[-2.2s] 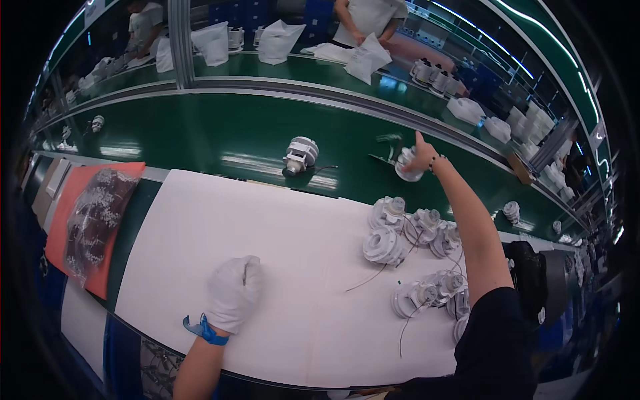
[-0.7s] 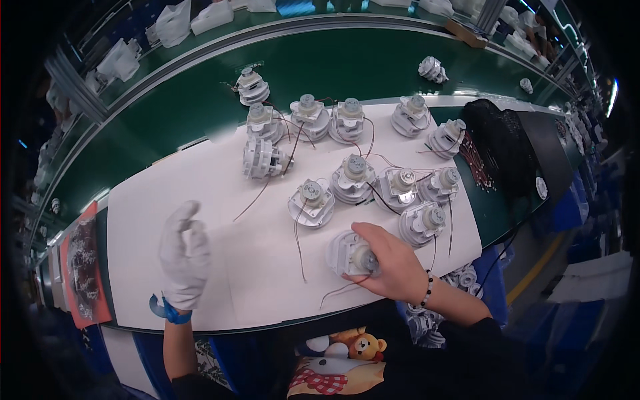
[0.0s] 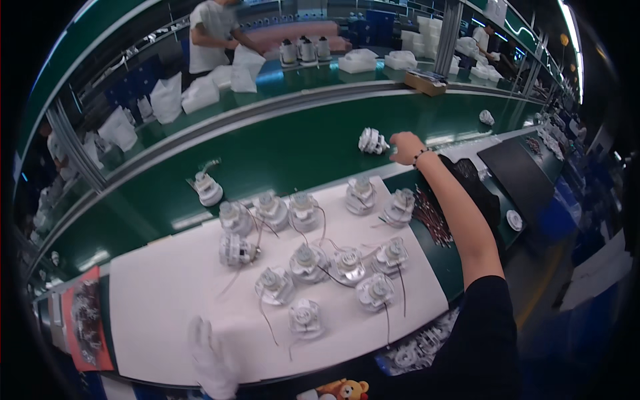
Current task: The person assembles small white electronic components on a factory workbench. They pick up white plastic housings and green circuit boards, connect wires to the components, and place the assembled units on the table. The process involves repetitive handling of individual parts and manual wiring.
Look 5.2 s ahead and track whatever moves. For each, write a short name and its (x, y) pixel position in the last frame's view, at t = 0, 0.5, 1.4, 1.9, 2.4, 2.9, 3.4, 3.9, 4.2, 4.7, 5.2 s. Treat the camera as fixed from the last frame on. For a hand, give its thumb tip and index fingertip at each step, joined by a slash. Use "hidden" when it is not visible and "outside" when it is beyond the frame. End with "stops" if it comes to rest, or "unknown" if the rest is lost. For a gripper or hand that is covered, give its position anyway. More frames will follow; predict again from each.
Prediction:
white plastic motor assembly: (373, 142) (360, 144) (316, 237) hidden hidden hidden hidden hidden hidden hidden hidden
paper sheet loaded with green circuit boards: outside outside outside outside outside (190, 385) (183, 385) (191, 389) (191, 394) (184, 390) (182, 387)
left hand: (222, 344)/(209, 327) (233, 361)/(223, 346) (227, 354)/(217, 341) outside/(171, 395) outside outside outside outside outside outside outside
right hand: (393, 158)/(394, 145) (368, 162)/(374, 141) (361, 230)/(339, 216) (292, 270)/(254, 234) (216, 362)/(187, 330) (190, 377)/(156, 349) (201, 349)/(199, 344) (205, 352)/(205, 347) (206, 352)/(206, 348) (202, 342)/(207, 339) (207, 330)/(202, 321)

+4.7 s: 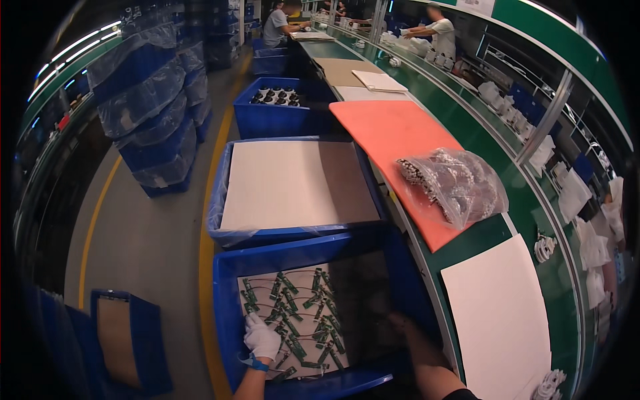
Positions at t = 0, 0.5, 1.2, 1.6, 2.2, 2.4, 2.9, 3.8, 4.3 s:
paper sheet loaded with green circuit boards: (315, 318) (320, 316) (318, 325) (320, 327) (304, 347) (317, 342) (356, 346) (360, 354) (367, 349)
green circuit board with wires: hidden hidden hidden hidden hidden outside outside (258, 373) (261, 367)
left hand: (271, 331)/(250, 315) (273, 325)/(253, 307) (256, 326)/(255, 330) (266, 332)/(268, 332) (195, 349)/(202, 331) (175, 353)/(181, 327) (192, 307)/(215, 283) (287, 252)/(276, 222) (256, 369)/(235, 345)
right hand: (384, 319)/(386, 321) (395, 316)/(402, 306) (399, 326)/(404, 321) (395, 323)/(398, 317) (425, 345)/(425, 336) (456, 347)/(453, 343) outside outside outside

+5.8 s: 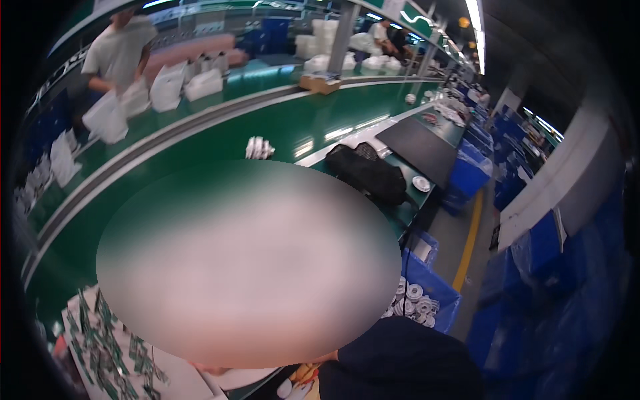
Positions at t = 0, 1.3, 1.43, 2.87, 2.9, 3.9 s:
paper sheet loaded with green circuit boards: (125, 350) (142, 347) (148, 352) (133, 356) stops
large white paper sheet: hidden (244, 264) (241, 268) (254, 282) stops
left hand: outside outside outside/(183, 393) (157, 225)/(157, 230) (157, 224)/(157, 230) unknown
right hand: (194, 361)/(201, 357) (232, 268)/(234, 296) (222, 282)/(227, 306) (250, 396)/(235, 383) (249, 395)/(237, 383) outside/(221, 392)

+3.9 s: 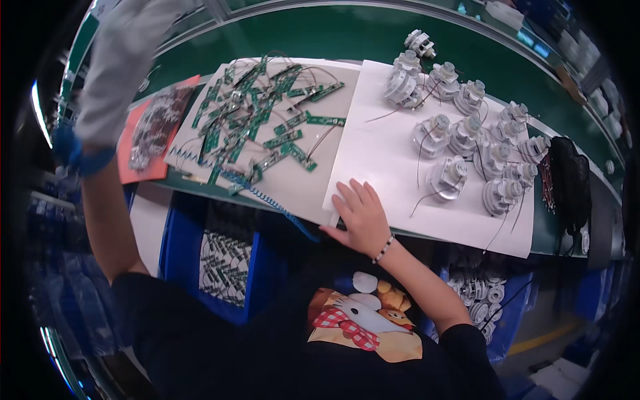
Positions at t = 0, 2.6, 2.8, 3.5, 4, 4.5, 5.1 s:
white plastic motor assembly: (419, 43) (419, 43) (419, 43) (356, 4) (392, 157) (393, 165) (404, 179)
red and black connector wire: hidden hidden hidden (555, 203) (570, 195) (439, 212) (413, 208)
left hand: outside (340, 52)/outside outside (347, 14)/(349, 6) (400, 168)/(386, 151) (367, 180)/(368, 141) (390, 166)/(397, 153)

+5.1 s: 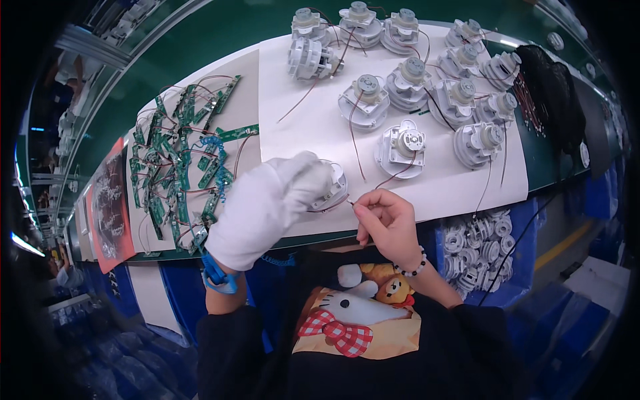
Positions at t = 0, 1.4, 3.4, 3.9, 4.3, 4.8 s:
white plastic motor assembly: (328, 185) (311, 189) (325, 180) stops
red and black connector wire: (356, 208) (342, 211) (371, 206) stops
red and black connector wire: hidden hidden hidden (524, 119) (537, 117) (419, 269)
left hand: (303, 181)/(306, 158) (327, 205)/(294, 163) outside (356, 282)/(377, 262) (320, 253)/(331, 238) (397, 269)/(403, 255)
right hand: (355, 209)/(353, 208) (343, 217)/(342, 218) (444, 191)/(451, 192) (524, 122)/(529, 123) (544, 113)/(546, 117) (433, 281)/(446, 268)

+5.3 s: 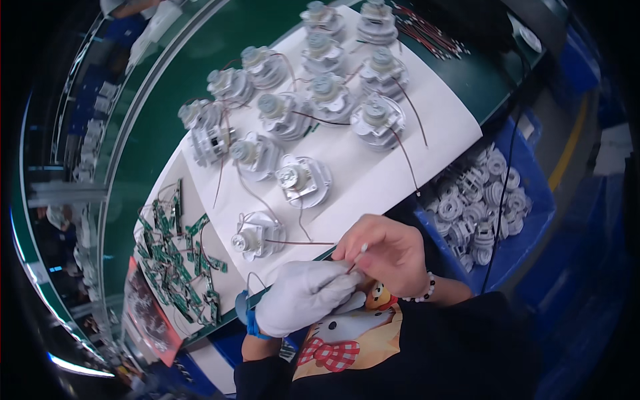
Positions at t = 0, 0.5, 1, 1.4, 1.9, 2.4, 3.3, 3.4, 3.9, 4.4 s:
white plastic motor assembly: (254, 155) (254, 155) (254, 155) (254, 155) (254, 155) (254, 155) (249, 175) (247, 177) (247, 177) hidden
red and black connector wire: (355, 262) (370, 223) (320, 196) (323, 188) (322, 189) (322, 184) (351, 200) stops
red and black connector wire: hidden hidden hidden hidden hidden hidden (426, 36) (427, 34) (444, 26) (288, 199)
left hand: (348, 277)/(352, 270) (279, 198)/(305, 176) (297, 184)/(278, 173) (301, 183)/(288, 170) (300, 185)/(292, 166) (307, 181)/(296, 173) (249, 170)/(246, 169) (248, 172)/(240, 172) (256, 176)/(245, 175) (253, 224)/(248, 222)
right hand: (356, 260)/(355, 248) (359, 211)/(356, 209) (321, 199)/(321, 200) (322, 192)/(323, 190) (325, 193)/(322, 188) (323, 192)/(319, 186) (429, 40)/(431, 35) (432, 38)/(433, 34) (449, 19)/(451, 19) (311, 192)/(298, 195)

